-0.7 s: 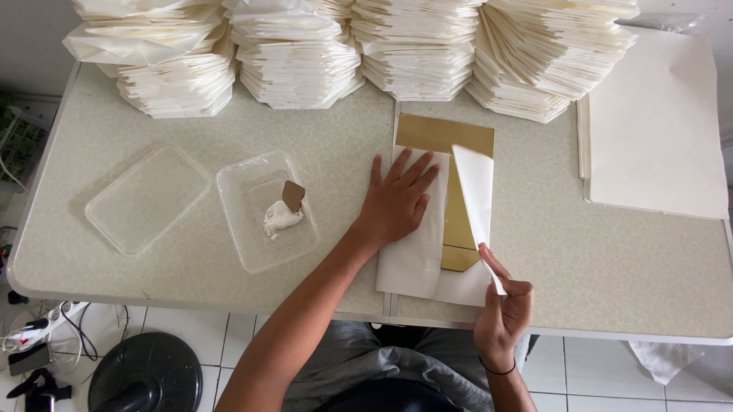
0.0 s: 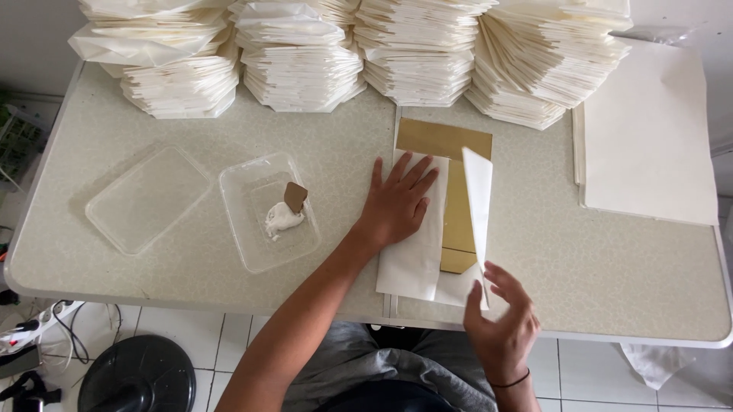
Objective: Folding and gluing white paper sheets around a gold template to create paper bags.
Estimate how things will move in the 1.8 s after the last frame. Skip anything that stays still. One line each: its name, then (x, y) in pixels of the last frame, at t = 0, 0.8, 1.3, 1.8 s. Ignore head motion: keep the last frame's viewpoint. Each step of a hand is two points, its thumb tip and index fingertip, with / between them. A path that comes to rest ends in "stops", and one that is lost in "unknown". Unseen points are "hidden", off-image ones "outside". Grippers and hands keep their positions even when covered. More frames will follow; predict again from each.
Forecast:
right hand: (481, 279)/(497, 278) (465, 222)/(466, 205) (459, 223)/(456, 215) (467, 221)/(461, 210)

